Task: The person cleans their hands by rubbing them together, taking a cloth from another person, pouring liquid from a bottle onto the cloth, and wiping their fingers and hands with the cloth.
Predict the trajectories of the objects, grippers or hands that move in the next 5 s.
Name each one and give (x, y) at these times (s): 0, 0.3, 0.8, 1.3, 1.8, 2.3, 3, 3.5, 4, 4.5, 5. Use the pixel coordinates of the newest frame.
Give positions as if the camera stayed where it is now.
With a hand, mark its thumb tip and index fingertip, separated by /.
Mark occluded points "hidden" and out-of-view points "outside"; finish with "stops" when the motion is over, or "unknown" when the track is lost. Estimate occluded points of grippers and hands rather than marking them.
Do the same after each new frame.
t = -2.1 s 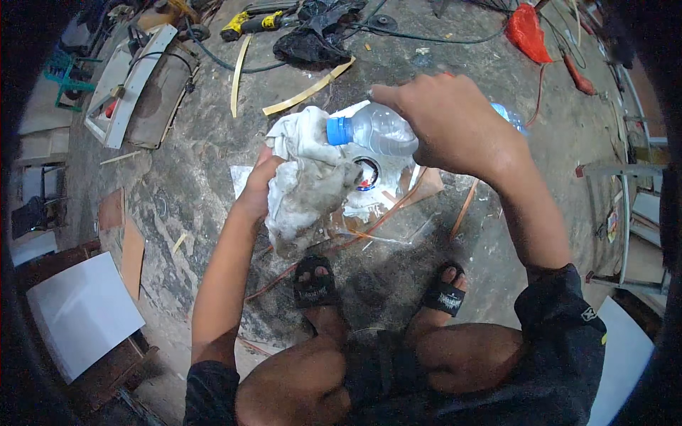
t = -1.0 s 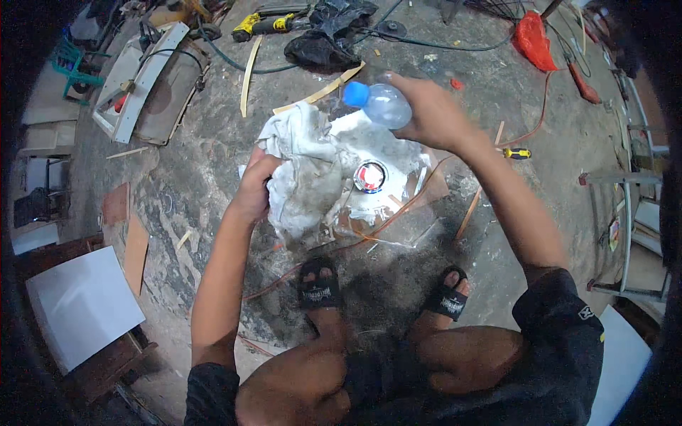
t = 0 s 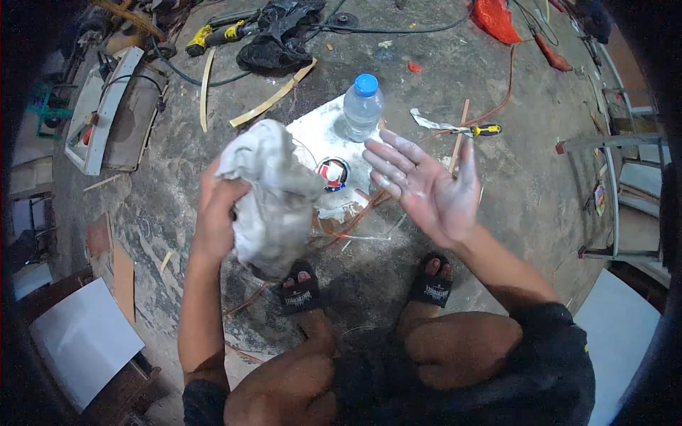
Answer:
stained white cloth rag: (273, 197) (415, 181) (280, 172) (325, 128) (346, 166) (335, 165) (336, 135) (379, 201) (339, 139) (392, 210) (343, 161)
left hand: (242, 185)/(257, 155) (402, 188)/(385, 150) (284, 135)/(276, 131) (334, 119)/(316, 106) (353, 172)/(325, 133) (333, 163)/(305, 117) (351, 129)/(327, 105) (406, 212)/(404, 168) (372, 143)/(346, 102) (410, 215)/(418, 175) (365, 165)/(350, 124)
right hand: (460, 135)/(383, 133) (407, 168)/(367, 147) (491, 131)/(328, 123) (463, 113)/(332, 96) (447, 91)/(336, 81) (447, 88)/(337, 74) (410, 82)/(325, 65) (446, 56)/(344, 32) (412, 86)/(320, 65) (442, 56)/(345, 22) (400, 128)/(309, 145)

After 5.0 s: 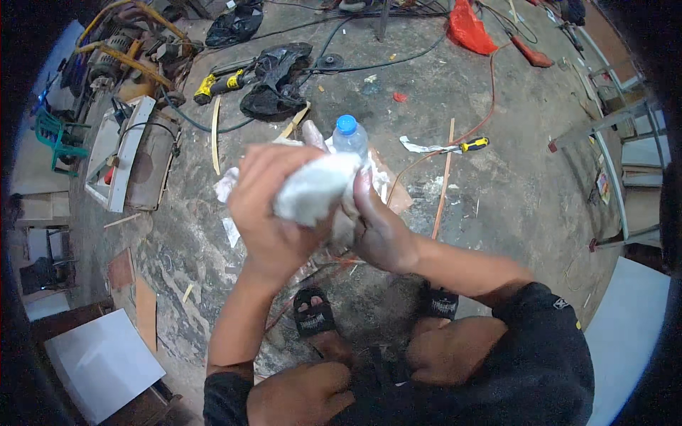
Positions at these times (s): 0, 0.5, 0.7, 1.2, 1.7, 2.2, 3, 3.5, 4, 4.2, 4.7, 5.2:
stained white cloth rag: (320, 192) (369, 241) (370, 242) (309, 204) (346, 216) (340, 233) (288, 165) (279, 246) (274, 251) (271, 251) stops
clear plastic bottle with blue cap: (350, 142) (350, 142) (350, 142) (350, 142) (350, 142) (350, 142) (350, 142) (350, 142) (350, 142) (350, 142) (327, 154) (288, 129)
left hand: (339, 193)/(320, 164) (373, 242)/(379, 207) (367, 244)/(374, 208) (325, 197)/(301, 164) (357, 216)/(342, 175) (355, 231)/(339, 204) (303, 154)/(278, 119) (225, 201)/(275, 162) (240, 225)/(254, 205) (246, 218)/(255, 206) stops
right hand: (360, 161)/(298, 183) (403, 101)/(300, 105) (407, 122)/(303, 116) (402, 122)/(292, 121) (320, 193)/(298, 200) (403, 88)/(286, 97) (384, 136)/(280, 156) (307, 266)/(310, 100) (356, 107)/(369, 67) (341, 135)/(351, 105) (329, 105)/(340, 110) (353, 85)/(347, 102)

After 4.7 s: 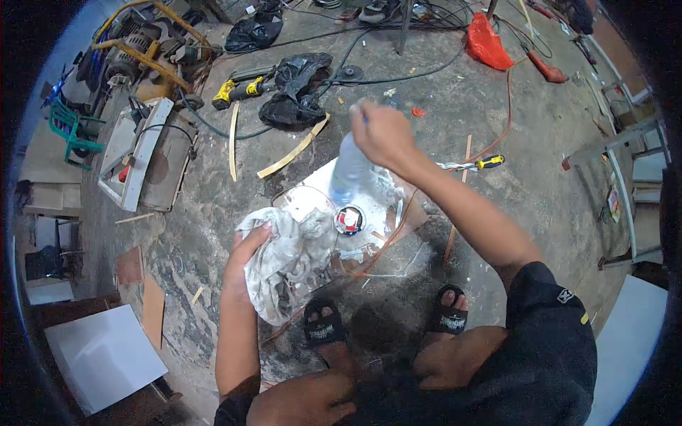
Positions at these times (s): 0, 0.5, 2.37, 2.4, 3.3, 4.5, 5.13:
stained white cloth rag: (285, 258) (284, 258) (278, 258) (278, 258) (303, 257) (372, 277) (266, 247)
clear plastic bottle with blue cap: (352, 168) (313, 141) (320, 159) (321, 159) (339, 169) stops
left hand: (265, 225)/(273, 215) (262, 227)/(273, 214) (251, 229)/(261, 218) (252, 230)/(263, 218) (294, 235)/(290, 213) (385, 279)/(376, 264) (249, 209)/(243, 201)
right hand: (353, 116)/(363, 122) (377, 97)/(370, 115) (312, 149)/(325, 144) (312, 150)/(325, 145) (436, 94)/(369, 102) (386, 163)/(296, 190) (383, 167)/(286, 207)

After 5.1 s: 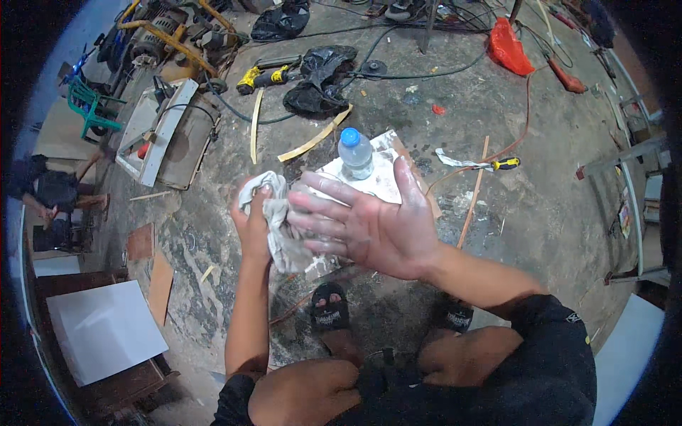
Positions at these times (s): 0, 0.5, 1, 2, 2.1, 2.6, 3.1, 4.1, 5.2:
stained white cloth rag: (279, 226) (249, 252) (330, 249) (281, 220) (285, 219) (287, 221) (292, 222) (304, 224) (239, 144)
clear plastic bottle with blue cap: (356, 154) (356, 154) (356, 154) (311, 119) (299, 104) (304, 108) (347, 136) (364, 158) (364, 158)
left hand: (266, 187)/(261, 179) (219, 206)/(245, 186) (326, 231)/(307, 213) (266, 189)/(262, 184) (269, 189)/(264, 186) (272, 193)/(269, 187) unknown
right hand: (400, 152)/(305, 183) (341, 190)/(260, 252) (325, 261)/(322, 225) (367, 96)/(366, 116) (363, 94)/(359, 110) (367, 86)/(361, 104) (336, 130)/(349, 124) (435, 83)/(381, 85) (307, 114)/(239, 180)

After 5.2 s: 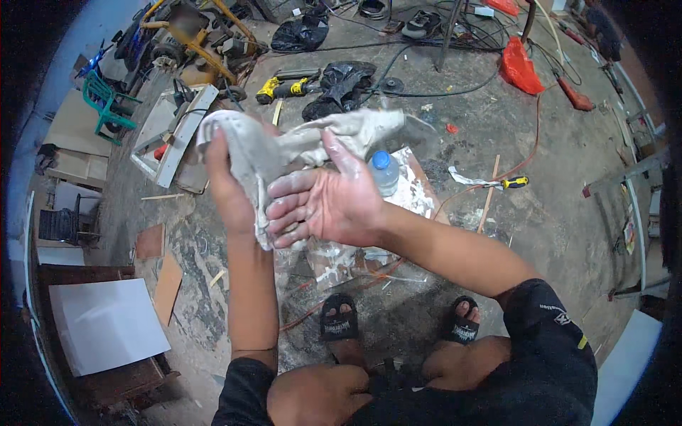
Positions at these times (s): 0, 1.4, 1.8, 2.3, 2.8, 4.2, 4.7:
stained white cloth rag: (272, 154) (254, 170) (264, 181) (266, 203) (273, 201) (267, 201) (273, 203)
clear plastic bottle with blue cap: (385, 175) (385, 175) (385, 175) (377, 126) (368, 85) (371, 157) (383, 174)
left hand: (221, 128)/(257, 126) (224, 126)/(224, 132) (238, 138)/(235, 142) (245, 162)/(243, 165) stops
right hand: (336, 130)/(272, 188) (329, 209)/(361, 199) (344, 187)/(349, 159) (370, 150)/(386, 145) (420, 116)/(418, 134) (362, 148)/(373, 140) (388, 138)/(399, 149)

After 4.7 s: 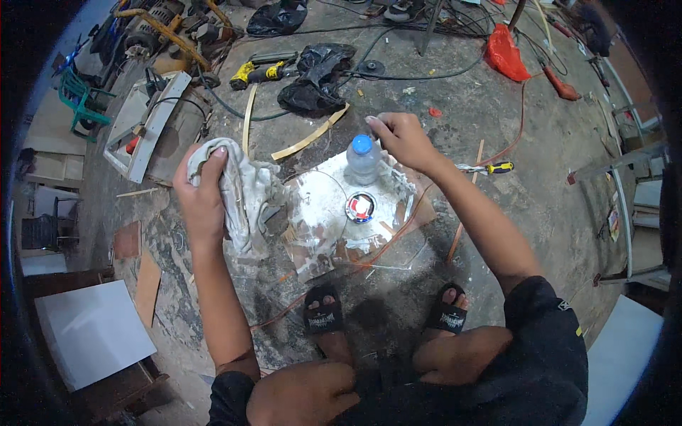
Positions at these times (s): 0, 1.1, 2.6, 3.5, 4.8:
stained white cloth rag: (247, 194) (333, 121) (308, 139) (335, 204) (305, 197)
left hand: (216, 149)/(220, 153) (347, 84)/(327, 53) (316, 102)/(299, 83) (321, 176)/(306, 160) (299, 191)/(291, 167)
right hand: (370, 122)/(381, 133) (380, 86)/(319, 87) (326, 108)/(280, 112) (321, 230)/(299, 196) (305, 213)/(267, 176)

